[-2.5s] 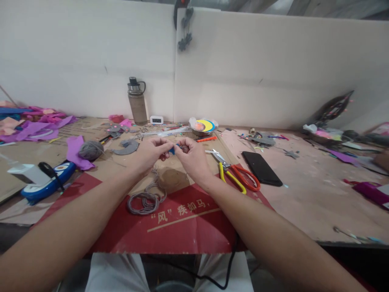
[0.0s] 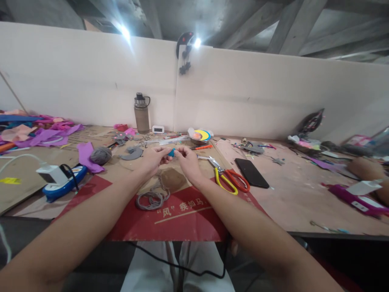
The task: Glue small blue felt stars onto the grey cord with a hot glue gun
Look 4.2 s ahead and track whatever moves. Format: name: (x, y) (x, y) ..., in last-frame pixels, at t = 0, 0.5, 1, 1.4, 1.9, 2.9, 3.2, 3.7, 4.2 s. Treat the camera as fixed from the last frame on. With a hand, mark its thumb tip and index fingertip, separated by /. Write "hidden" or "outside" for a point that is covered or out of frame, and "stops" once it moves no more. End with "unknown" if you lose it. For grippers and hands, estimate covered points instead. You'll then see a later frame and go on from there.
small blue felt star: (172, 153) (175, 152) (172, 152) (173, 151) (171, 148) (165, 140) (162, 139) stops
blue hot glue gun: hidden hidden hidden hidden (197, 157) (190, 157) (198, 138) (187, 138) (183, 139)
left hand: (174, 148)/(172, 152) (175, 152)/(173, 152) (174, 150)/(170, 151) (175, 148)/(171, 149) (169, 146)/(168, 147) (163, 140)/(161, 140) (160, 139)/(159, 140) stops
right hand: (175, 151)/(175, 152) (178, 150)/(178, 153) (178, 152)/(179, 149) (178, 150)/(178, 154) (175, 154)/(173, 156) (190, 161)/(194, 163) (194, 147)/(194, 144) (185, 151)/(184, 138) (184, 153)/(183, 139)

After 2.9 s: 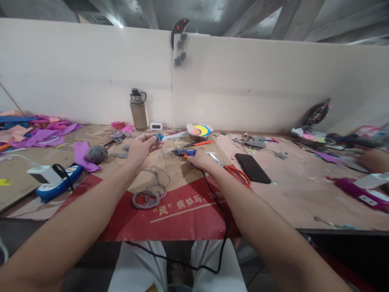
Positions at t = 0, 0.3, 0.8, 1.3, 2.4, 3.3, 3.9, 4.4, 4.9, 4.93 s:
small blue felt star: (160, 136) (158, 135) (157, 135) (157, 137) (157, 135) (157, 135) (162, 139) (168, 142) stops
blue hot glue gun: (187, 153) (194, 134) (182, 133) (178, 134) (179, 134) (180, 134) (187, 149) (193, 155) hidden hidden
left hand: (158, 136)/(156, 137) (155, 135)/(154, 136) (152, 135)/(152, 135) (154, 135)/(152, 136) (155, 134)/(152, 136) (155, 135)/(153, 136) (159, 137)/(159, 138) (166, 141)/(167, 141) stops
right hand: (188, 158)/(192, 160) (192, 143)/(191, 140) (181, 148)/(180, 134) (180, 149)/(179, 134) (180, 147)/(179, 132) (180, 148)/(181, 133) (186, 154)/(190, 155) (164, 148)/(173, 144) (172, 144)/(172, 147) (172, 144)/(172, 147)

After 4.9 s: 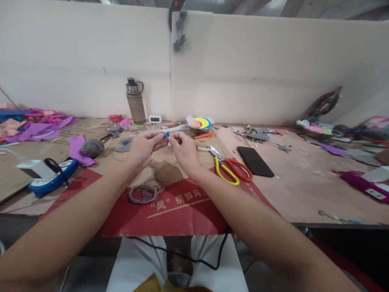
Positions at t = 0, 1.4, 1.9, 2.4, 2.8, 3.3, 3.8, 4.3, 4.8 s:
small blue felt star: (167, 135) (167, 141) (168, 144) (170, 144) (169, 147) (171, 144) (169, 148) stops
left hand: (166, 134)/(165, 134) (167, 140)/(166, 143) (168, 143)/(168, 145) (169, 142)/(170, 143) (169, 146)/(169, 145) stops
right hand: (170, 137)/(169, 140) (170, 138)/(170, 140) (171, 142)/(171, 143) (174, 142)/(175, 144) (173, 144)/(173, 146) (175, 141)/(177, 145) (172, 144)/(175, 148) stops

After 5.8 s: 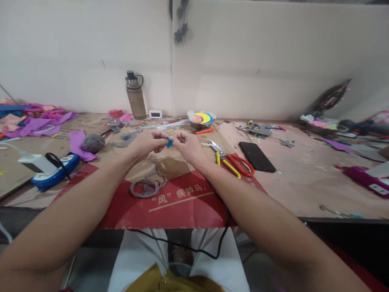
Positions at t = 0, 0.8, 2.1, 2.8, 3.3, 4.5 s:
small blue felt star: (170, 143) (170, 141) (159, 133) stops
blue hot glue gun: hidden hidden (188, 144) (192, 120) (180, 127) (178, 129)
left hand: (170, 142)/(168, 143) (169, 141)/(167, 142) (159, 133)/(157, 133) (153, 130)/(151, 131) (154, 130)/(151, 130) (157, 130)/(154, 131)
right hand: (173, 140)/(174, 143) (173, 138)/(176, 142) (186, 151)/(193, 153) (188, 137)/(190, 128) (177, 138)/(176, 131) (177, 140)/(175, 127)

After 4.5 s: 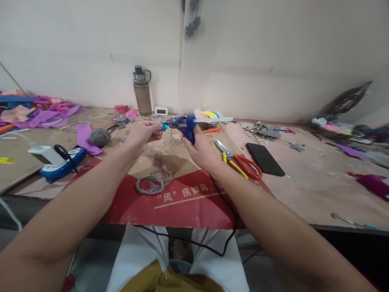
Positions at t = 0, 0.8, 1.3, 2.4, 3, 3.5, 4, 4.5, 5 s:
small blue felt star: (165, 127) (164, 126) (163, 125) (162, 125) (175, 131) (180, 135) (179, 138) stops
blue hot glue gun: (186, 126) (185, 126) (186, 126) (196, 120) (194, 142) hidden hidden hidden hidden
left hand: (164, 126)/(161, 127) (163, 125)/(161, 127) (163, 124)/(160, 126) (161, 126)/(157, 126) (176, 133)/(173, 130) (181, 136)/(178, 134) (181, 135)/(179, 137) (180, 133)/(178, 137) (179, 131)/(178, 138)
right hand: (185, 138)/(183, 125) (186, 138)/(183, 125) (186, 137)/(183, 124) (191, 131)/(190, 122) (195, 131)/(196, 135) (184, 131)/(183, 134) (182, 134)/(181, 136) stops

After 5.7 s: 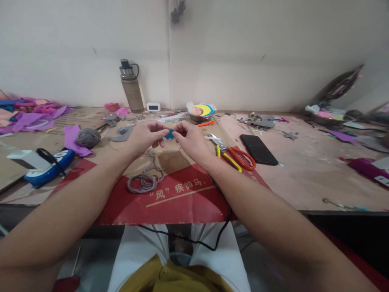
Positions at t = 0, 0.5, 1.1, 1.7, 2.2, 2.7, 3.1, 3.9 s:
small blue felt star: (170, 134) (168, 136) (166, 131) (144, 115) (98, 99) (110, 99) (119, 100) (147, 113)
blue hot glue gun: hidden hidden hidden (190, 138) (190, 138) (190, 138) (187, 138) (179, 110)
left hand: (171, 132)/(170, 132) (169, 132)/(168, 134) (169, 129)/(168, 131) (141, 111)/(139, 114) (95, 96)/(97, 100) unknown
right hand: (174, 132)/(174, 134) (174, 132)/(174, 134) (169, 133)/(171, 137) (159, 146)/(159, 152) (165, 138)/(164, 140) (171, 140)/(177, 152) (188, 144)/(193, 144) (173, 127)/(174, 119)

